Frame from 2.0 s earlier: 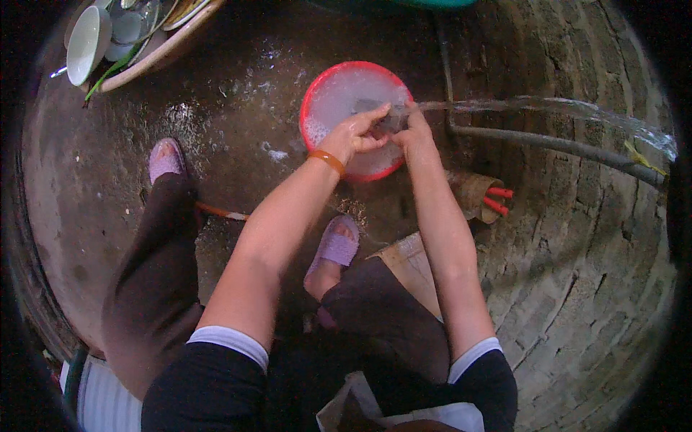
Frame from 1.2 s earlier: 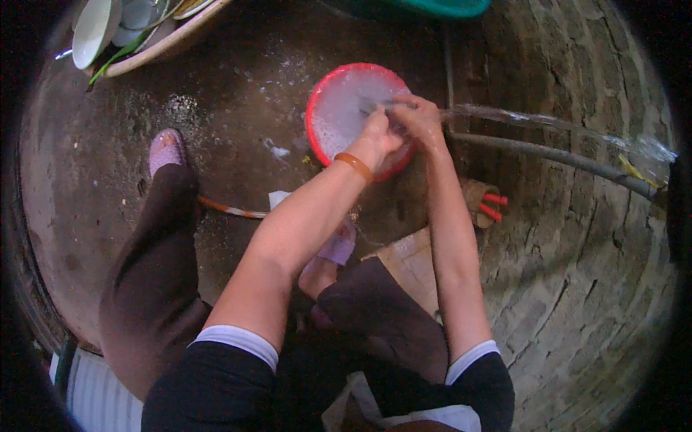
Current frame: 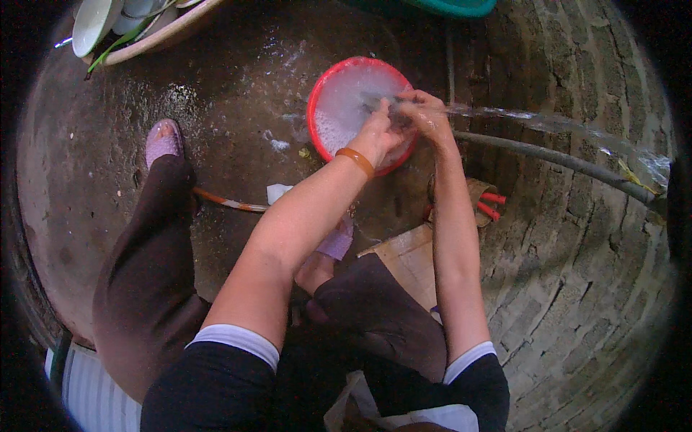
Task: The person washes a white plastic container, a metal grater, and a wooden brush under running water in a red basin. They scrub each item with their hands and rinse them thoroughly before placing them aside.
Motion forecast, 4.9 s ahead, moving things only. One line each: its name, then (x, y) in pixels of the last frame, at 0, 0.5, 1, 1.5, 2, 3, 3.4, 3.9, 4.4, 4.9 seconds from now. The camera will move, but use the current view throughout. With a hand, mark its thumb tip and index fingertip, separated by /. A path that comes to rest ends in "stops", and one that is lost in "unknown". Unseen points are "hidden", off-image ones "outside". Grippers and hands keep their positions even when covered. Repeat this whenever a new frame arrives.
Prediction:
metal grater part: (393, 111) (394, 107) (390, 106) (390, 105) (383, 105) (380, 100) (396, 93) (384, 104) (372, 128) (366, 135)
left hand: (382, 99)/(398, 100) (384, 95)/(397, 97) (386, 95)/(397, 96) (379, 92)/(388, 95) (375, 93)/(387, 91) (368, 90)/(371, 98) (393, 116)/(383, 101) (400, 113)/(382, 108) (350, 114)/(369, 116) (345, 111)/(359, 120)
right hand: (398, 105)/(400, 101) (403, 102)/(401, 95) (398, 95)/(403, 92) (399, 106)/(401, 93) (391, 89)/(393, 85) (399, 75)/(390, 76) (384, 85)/(388, 85) (386, 96)/(390, 92) (371, 119)/(382, 104) (366, 110)/(379, 113)

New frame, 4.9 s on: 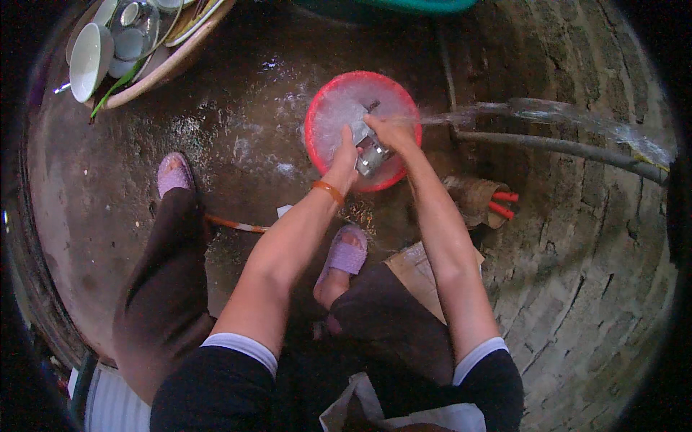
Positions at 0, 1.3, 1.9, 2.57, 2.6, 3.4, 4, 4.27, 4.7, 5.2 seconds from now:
metal grater part: (369, 147) (382, 119) (375, 126) (377, 136) (377, 137) (380, 142) (373, 126) (375, 120) (372, 118) (366, 122)
left hand: (345, 126)/(361, 133) (386, 139)/(377, 136) (380, 152)/(371, 144) (366, 117)/(376, 124) (365, 119)/(376, 125) (353, 127)/(379, 134) (353, 116)/(374, 122) (368, 121)/(355, 112) (388, 122)/(381, 110) (384, 134)/(373, 115)
right hand: (364, 122)/(380, 124) (407, 88)/(394, 100) (378, 95)/(372, 105) (383, 113)/(385, 116) (381, 113)/(383, 117) (390, 123)/(383, 115) (392, 104)/(385, 103) (378, 95)/(375, 99) (370, 104)/(370, 104) (357, 108)/(363, 105)

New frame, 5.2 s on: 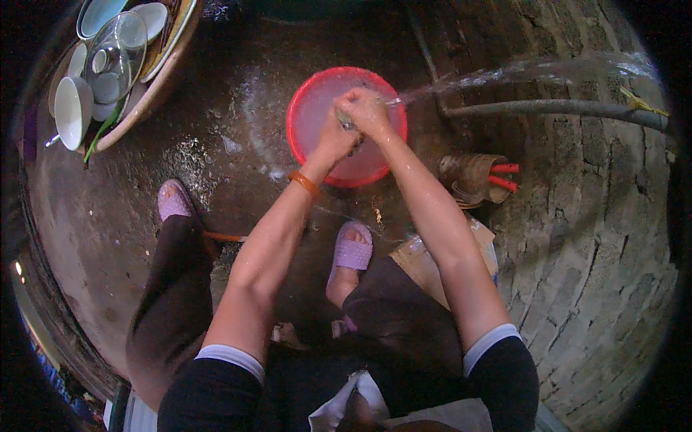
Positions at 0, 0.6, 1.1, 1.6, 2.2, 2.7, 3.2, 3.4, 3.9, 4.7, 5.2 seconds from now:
metal grater part: (347, 117) (337, 129) (355, 127) (393, 113) (390, 117) (390, 116) (379, 112) (371, 110) (343, 109) (363, 110) (369, 110)
left hand: (365, 125)/(353, 108) (334, 117)/(328, 115) (332, 134)/(331, 124) (372, 113)/(371, 104) (360, 116)/(366, 105) (363, 108)/(364, 109) (368, 121)/(373, 127) (361, 119)/(366, 124) (367, 118)/(365, 125) (380, 128)/(369, 128) (387, 134)/(376, 114)
right hand: (336, 104)/(342, 99) (350, 128)/(338, 130) (351, 139)/(341, 135) (391, 118)/(395, 117) (388, 121)/(382, 121) (383, 122)/(380, 120) (375, 120)/(373, 116) (370, 118)/(369, 114) (367, 113)/(356, 114) (379, 126)/(361, 134) (473, 217)/(473, 218)

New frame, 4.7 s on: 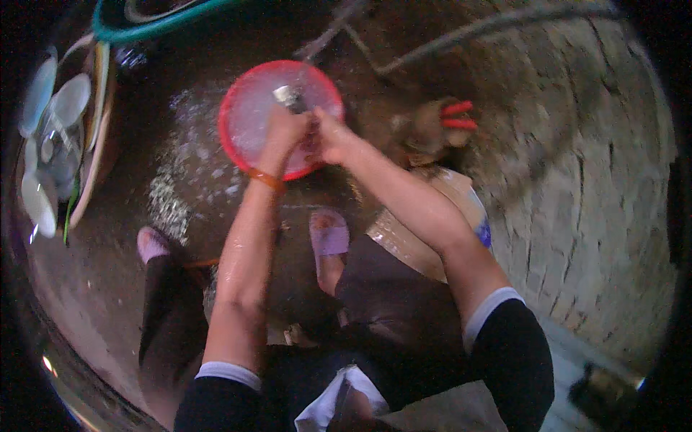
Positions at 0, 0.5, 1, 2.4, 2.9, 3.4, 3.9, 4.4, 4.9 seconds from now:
metal grater part: (291, 100) (295, 99) (283, 90) (306, 105) (305, 104) (302, 104) (306, 104) (276, 97) (284, 98)
wooden scrub brush: (425, 158) (425, 158) (439, 164) (320, 80) (322, 93) (316, 95) (311, 81) (300, 85) (317, 90)
left hand: (313, 111)/(304, 115) (321, 114)/(305, 99) (306, 111)/(294, 102) (317, 119)/(298, 108) (322, 120)/(302, 105) (317, 114)/(294, 106) (323, 120)/(309, 105) (285, 119)/(266, 107) (298, 122)/(282, 104)
right hand: (312, 110)/(298, 123) (443, 168)/(444, 169) (444, 158)/(439, 156) (328, 94)/(333, 78) (328, 103)/(334, 86) (326, 102)/(328, 82) (322, 95)/(324, 73) (305, 106)/(316, 83) (317, 106)/(326, 90)

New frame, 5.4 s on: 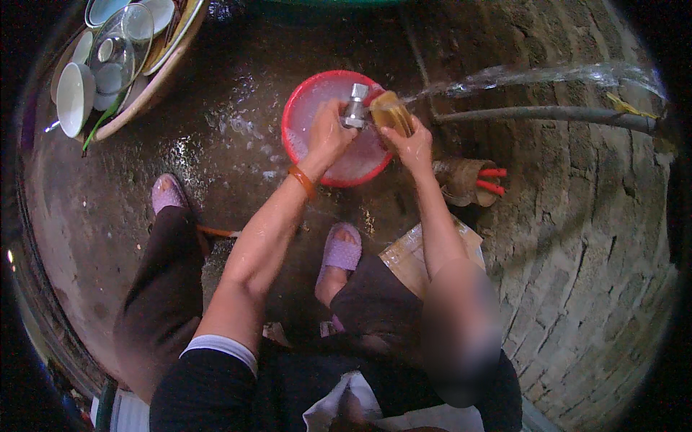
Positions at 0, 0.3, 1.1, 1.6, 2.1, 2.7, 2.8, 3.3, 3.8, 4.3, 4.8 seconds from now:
metal grater part: (356, 108) (364, 113) (372, 119) (357, 109) (352, 119) stops
wooden scrub brush: (391, 117) (397, 116) (402, 121) (388, 125) (387, 120) (388, 131) (383, 135) stops
left hand: (353, 128)/(344, 108) (363, 137)/(351, 113) (378, 139)/(364, 119) (363, 135)/(350, 117) (346, 143)/(341, 113) (361, 148)/(350, 121) (358, 145)/(344, 120) (356, 144)/(345, 121) (355, 141)/(341, 119) (358, 144)/(344, 125) (355, 143)/(344, 127)
right hand: (382, 129)/(394, 119) (389, 128)/(405, 122) (399, 134)/(412, 122) (383, 136)/(394, 127) (379, 134)/(392, 125) (378, 146)/(393, 137) (376, 149)/(390, 140) stops

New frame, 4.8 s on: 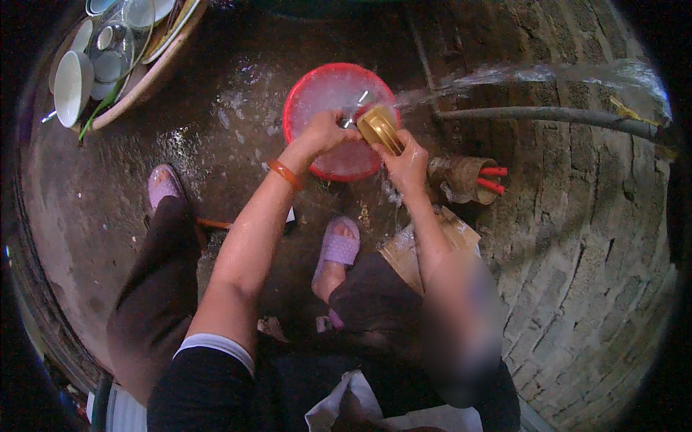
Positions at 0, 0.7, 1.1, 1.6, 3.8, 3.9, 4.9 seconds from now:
metal grater part: (354, 111) (361, 114) (364, 121) (358, 119) (353, 103) (353, 102) (337, 111)
wooden scrub brush: (381, 130) (402, 129) (402, 119) (398, 121) (399, 137) (401, 145) (423, 210)
left hand: (357, 137)/(346, 121) (359, 137)/(349, 114) (365, 145)/(360, 126) (359, 138)/(346, 115) (357, 126)/(341, 110) (357, 124)/(340, 108) (332, 114)/(334, 115)
right hand: (378, 145)/(392, 136) (390, 142)/(401, 143) (391, 130)/(402, 129) (384, 131)/(397, 128) (387, 146)/(401, 143) (390, 154)/(403, 150) (367, 132)/(340, 134)

